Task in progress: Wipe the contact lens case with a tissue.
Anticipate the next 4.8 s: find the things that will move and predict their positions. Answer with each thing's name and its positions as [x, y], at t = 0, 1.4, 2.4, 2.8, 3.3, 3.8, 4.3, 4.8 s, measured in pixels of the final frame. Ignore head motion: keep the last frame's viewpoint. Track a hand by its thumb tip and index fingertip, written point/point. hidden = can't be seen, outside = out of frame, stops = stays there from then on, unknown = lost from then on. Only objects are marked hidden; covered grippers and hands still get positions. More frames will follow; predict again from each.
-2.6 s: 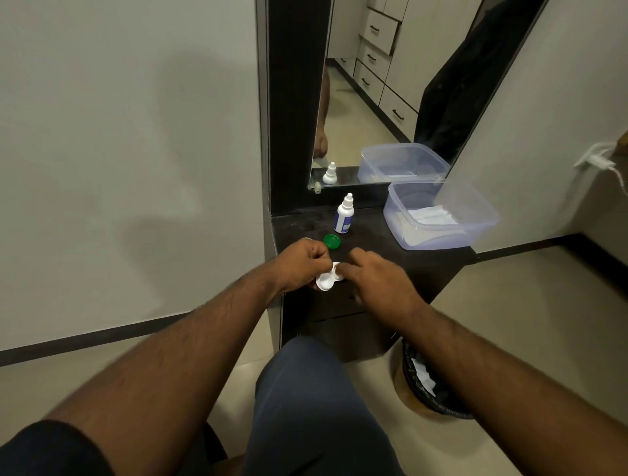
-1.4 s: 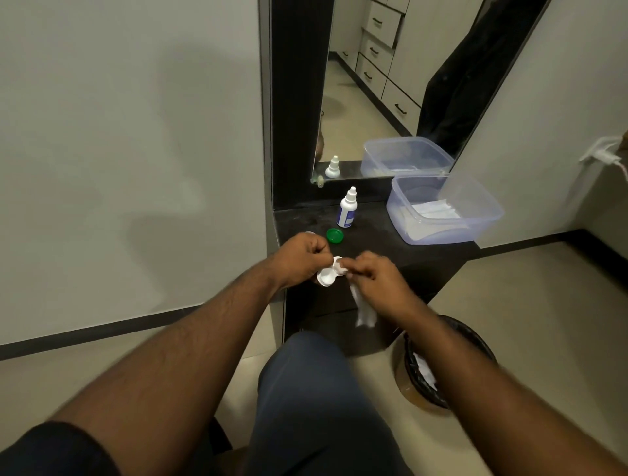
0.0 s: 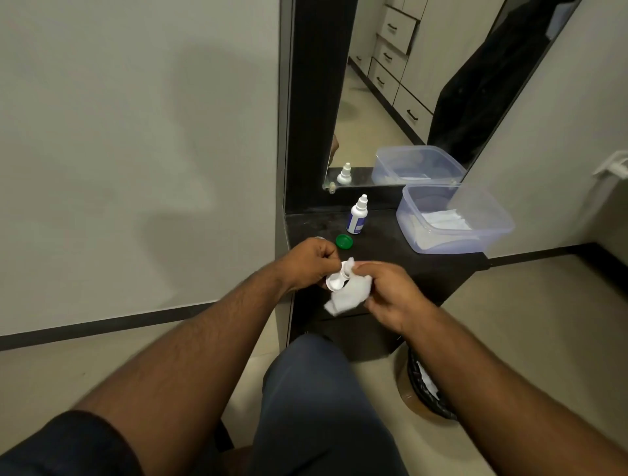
white tissue: [351, 292] [379, 293] [345, 261] [380, 290] [363, 279] [360, 278] [361, 281] [362, 285]
right hand: [353, 268]/[344, 265] [346, 279]/[348, 282] [348, 265]/[347, 260] [374, 268]/[372, 262] [354, 264]/[349, 255] [350, 268]/[344, 262] [353, 269]/[350, 268] [352, 266]/[350, 266]

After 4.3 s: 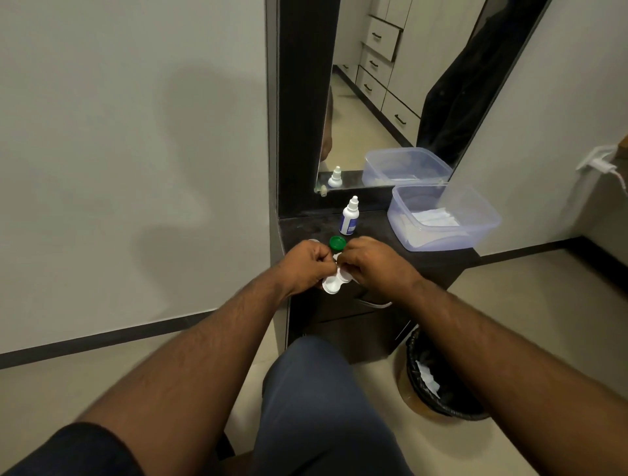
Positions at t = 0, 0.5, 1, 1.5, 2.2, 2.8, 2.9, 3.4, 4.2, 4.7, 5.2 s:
white tissue: [355, 280] [357, 284] [353, 301] [365, 293] [360, 287] [369, 287] [373, 290] [361, 295] [355, 307] [345, 305] [363, 308]
right hand: [346, 269]/[344, 268] [346, 265]/[344, 266] [351, 279]/[349, 275] [358, 282]/[351, 276] [357, 266]/[352, 253] [343, 266]/[334, 260] [342, 271]/[333, 267] [347, 268]/[344, 270] [349, 278]/[345, 272] [340, 268]/[340, 274] [351, 288]/[356, 289]

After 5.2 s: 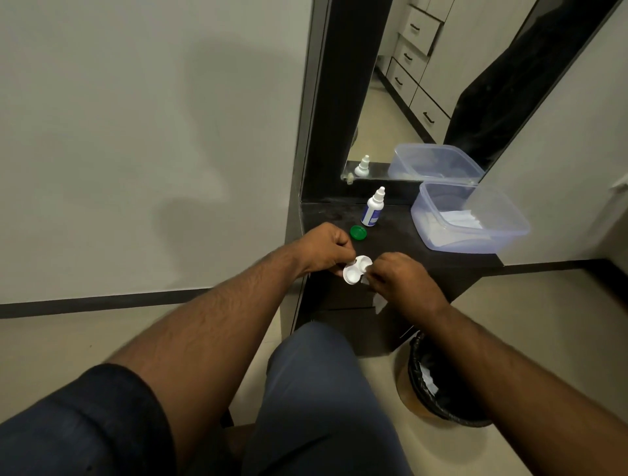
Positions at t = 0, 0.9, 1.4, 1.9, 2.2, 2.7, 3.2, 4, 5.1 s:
white contact lens case: [357, 269] [360, 256] [362, 238] [363, 257] [365, 253] [362, 251] [360, 255] stops
white tissue: [379, 300] [388, 286] [375, 237] [376, 275] [387, 268] [369, 272] [368, 298] [361, 302] [361, 304]
left hand: [351, 260]/[353, 262] [351, 246]/[356, 252] [353, 238]/[360, 243] [359, 252]/[360, 255] [359, 251]/[361, 251] [355, 253]/[360, 251] [357, 258]/[355, 253] stops
right hand: [368, 279]/[373, 280] [391, 262]/[397, 256] [368, 246]/[367, 242] [372, 266]/[369, 250] [392, 250]/[407, 240] [362, 263]/[367, 251] [370, 272]/[368, 262] [367, 277]/[366, 275] [368, 275]/[365, 271]

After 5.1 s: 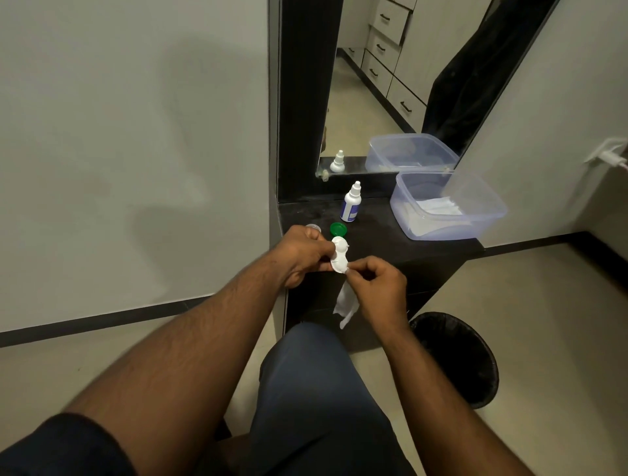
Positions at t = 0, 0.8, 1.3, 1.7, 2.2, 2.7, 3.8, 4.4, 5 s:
right hand: [350, 272]/[346, 268] [342, 270]/[341, 264] [335, 271]/[336, 272] [338, 276]/[337, 268] [335, 275]/[334, 269] [328, 277]/[330, 271] [356, 273]/[350, 268] [346, 264]/[341, 257] [346, 267]/[339, 260]

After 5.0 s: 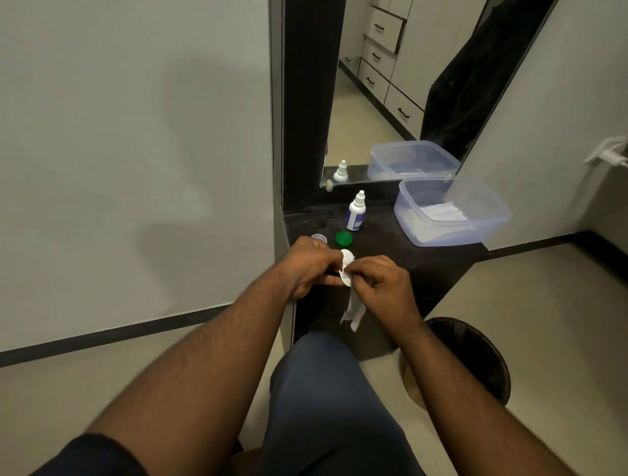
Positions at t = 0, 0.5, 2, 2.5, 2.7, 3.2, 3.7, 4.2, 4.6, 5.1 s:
right hand: [353, 276]/[346, 269] [352, 268]/[362, 268] [350, 270]/[358, 269] [345, 280]/[349, 277] [355, 269]/[365, 270] [359, 267]/[364, 268] [359, 272]/[372, 269] [356, 272]/[353, 267] [358, 276]/[353, 268] [360, 278]/[357, 273]

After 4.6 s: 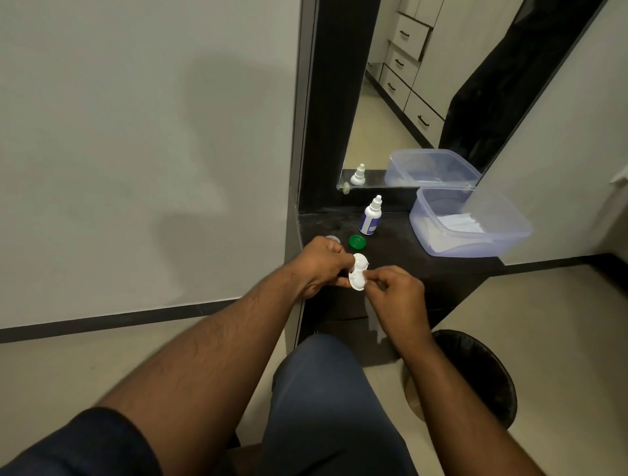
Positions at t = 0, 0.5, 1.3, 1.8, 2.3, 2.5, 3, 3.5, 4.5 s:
white tissue: [374, 316] [367, 316] [371, 304] [374, 295] [369, 300] [372, 301] [377, 300] [371, 295] [372, 297]
right hand: [370, 280]/[365, 272] [372, 283]/[369, 277] [363, 279]/[359, 269] [370, 267]/[365, 259] [357, 265]/[355, 261] [360, 269]/[358, 266] [367, 278]/[364, 271] [374, 264]/[367, 260] [368, 268]/[363, 261]

